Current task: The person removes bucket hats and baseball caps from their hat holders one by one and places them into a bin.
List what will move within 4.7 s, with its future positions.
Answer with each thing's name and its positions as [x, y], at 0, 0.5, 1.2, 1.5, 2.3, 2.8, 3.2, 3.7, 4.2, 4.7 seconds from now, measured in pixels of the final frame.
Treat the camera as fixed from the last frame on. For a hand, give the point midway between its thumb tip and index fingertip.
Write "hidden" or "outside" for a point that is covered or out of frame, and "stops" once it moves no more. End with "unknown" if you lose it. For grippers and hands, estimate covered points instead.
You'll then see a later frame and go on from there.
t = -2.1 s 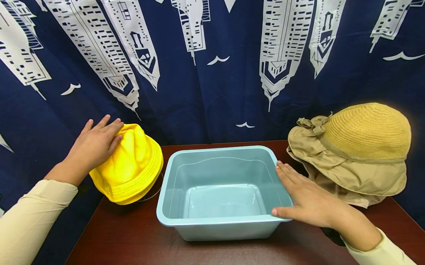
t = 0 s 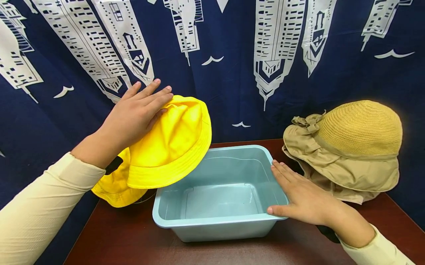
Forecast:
yellow bucket hat with green sprout: [172, 142] [204, 168] [217, 182] [215, 180] [220, 196] [221, 200] [220, 196] stops
left hand: [173, 103] [214, 134] [227, 156] [226, 151] [235, 174] [236, 178] [224, 155] [162, 126] [127, 126] [125, 134]

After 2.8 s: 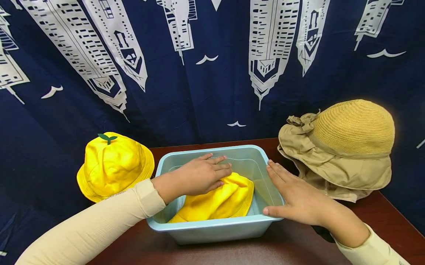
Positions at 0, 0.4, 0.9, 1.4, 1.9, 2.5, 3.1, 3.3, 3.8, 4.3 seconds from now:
left hand: [232, 178] [219, 156] [155, 127] [119, 127] [117, 135] [120, 138] [117, 137] [117, 137] [113, 134] [117, 131]

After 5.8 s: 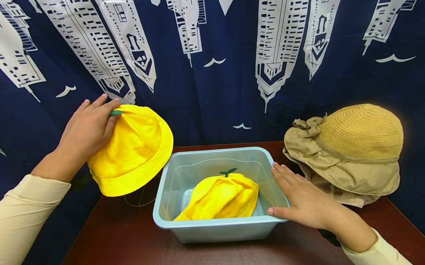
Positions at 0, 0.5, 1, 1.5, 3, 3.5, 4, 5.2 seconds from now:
yellow bucket hat with green sprout: [132, 149] [154, 153] [187, 166] [214, 184] [219, 200] stops
left hand: [123, 108] [152, 107] [193, 126] [230, 153] [235, 177] [191, 179] [178, 199] [177, 200]

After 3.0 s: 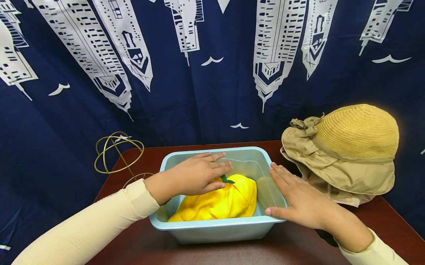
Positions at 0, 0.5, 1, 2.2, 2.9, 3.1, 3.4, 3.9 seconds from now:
straw hat with khaki brim and bow: [347, 149] [347, 149] [347, 149] [347, 149] [344, 152] [343, 151] [344, 146] [346, 132]
left hand: [233, 177] [189, 179] [175, 199] [174, 201] unknown

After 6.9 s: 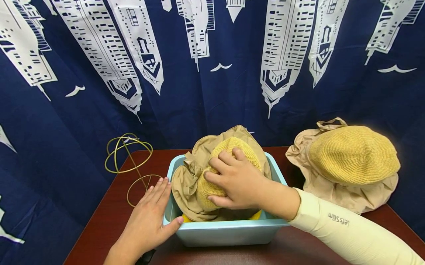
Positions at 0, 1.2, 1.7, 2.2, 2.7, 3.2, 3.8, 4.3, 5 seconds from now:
straw hat with khaki brim and bow: [219, 174] [219, 181] [218, 180] [216, 180] [216, 179] [216, 184] [217, 191] stops

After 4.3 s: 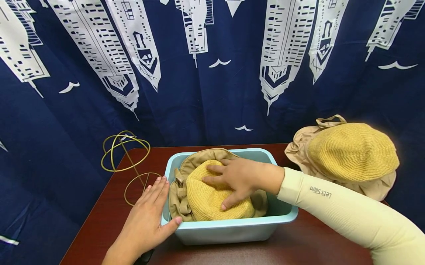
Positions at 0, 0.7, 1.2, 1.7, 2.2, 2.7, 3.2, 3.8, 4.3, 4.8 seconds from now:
right hand: [215, 193] [208, 185] [212, 184] [254, 148] [326, 139] [340, 149] [338, 149] [339, 149] [338, 148] [341, 146]

